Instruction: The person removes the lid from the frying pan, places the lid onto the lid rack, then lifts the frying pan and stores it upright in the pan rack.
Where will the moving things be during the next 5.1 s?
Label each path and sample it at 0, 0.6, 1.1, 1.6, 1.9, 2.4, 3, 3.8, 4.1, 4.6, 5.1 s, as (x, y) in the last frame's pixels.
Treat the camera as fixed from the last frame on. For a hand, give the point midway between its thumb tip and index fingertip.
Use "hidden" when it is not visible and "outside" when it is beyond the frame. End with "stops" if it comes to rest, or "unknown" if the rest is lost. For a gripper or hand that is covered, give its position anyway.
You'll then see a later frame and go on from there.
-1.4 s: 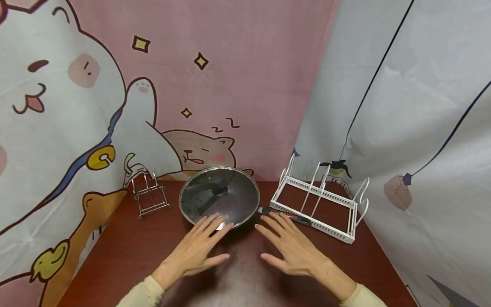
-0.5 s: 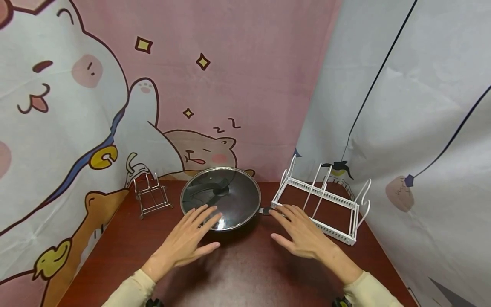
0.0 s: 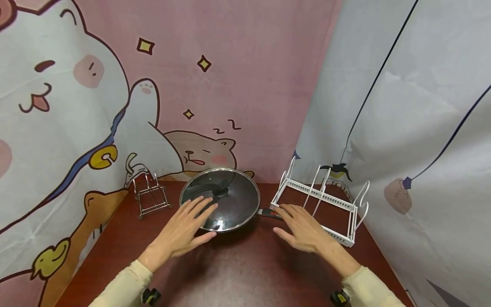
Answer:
left hand: (221, 220) (216, 205) (215, 196) (215, 188) (215, 186) (217, 185) (218, 185) (218, 187) (219, 187) stops

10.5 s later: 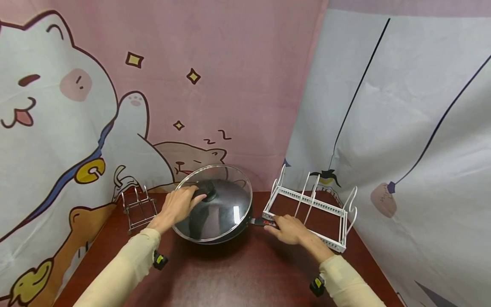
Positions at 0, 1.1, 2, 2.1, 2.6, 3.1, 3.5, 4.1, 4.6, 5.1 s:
glass pan lid: (212, 202) (209, 197) (207, 192) (207, 191) (208, 192) (205, 192) (204, 191) (202, 191) (199, 191) (197, 190)
left hand: (207, 195) (201, 189) (199, 186) (199, 186) (198, 187) (197, 187) (194, 187) (193, 189) (190, 191) (188, 191)

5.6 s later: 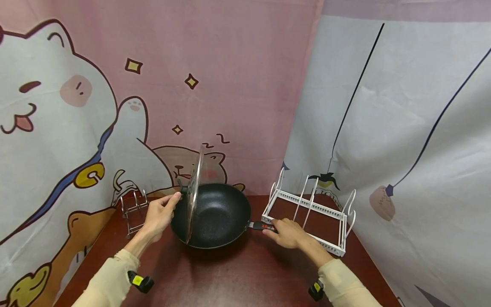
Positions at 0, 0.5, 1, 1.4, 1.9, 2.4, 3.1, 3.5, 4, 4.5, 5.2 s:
glass pan lid: (193, 193) (190, 193) (186, 191) (182, 189) (176, 188) (170, 186) (162, 185) (155, 184) (146, 186) (137, 187) (125, 187)
left hand: (185, 195) (183, 195) (178, 195) (175, 194) (170, 193) (164, 193) (154, 196) (146, 198) (137, 198) (128, 201) (116, 203)

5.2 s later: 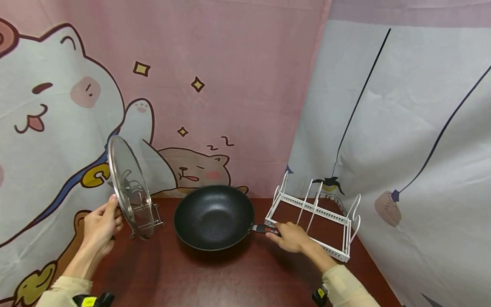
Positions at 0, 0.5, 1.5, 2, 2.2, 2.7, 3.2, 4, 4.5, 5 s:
glass pan lid: (130, 187) (124, 186) (120, 187) (121, 188) (121, 188) (121, 189) (119, 190) stops
left hand: (122, 202) (117, 200) (112, 202) (113, 202) (113, 202) (111, 204) (110, 205) (108, 207) stops
right hand: (276, 236) (276, 236) (276, 234) (275, 232) (274, 229) (264, 224) (249, 223) (229, 219) (216, 217) (198, 216)

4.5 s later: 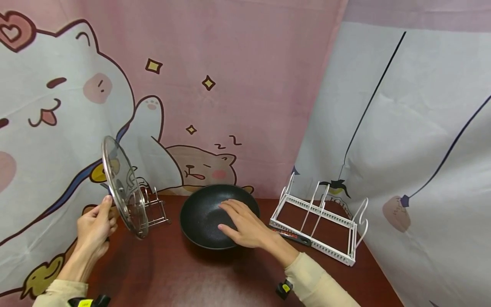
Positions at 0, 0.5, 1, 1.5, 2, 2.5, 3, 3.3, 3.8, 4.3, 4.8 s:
right hand: (223, 216) (206, 215) (190, 214) (180, 210) (175, 207) (171, 206) (168, 203) (167, 202) (166, 198) stops

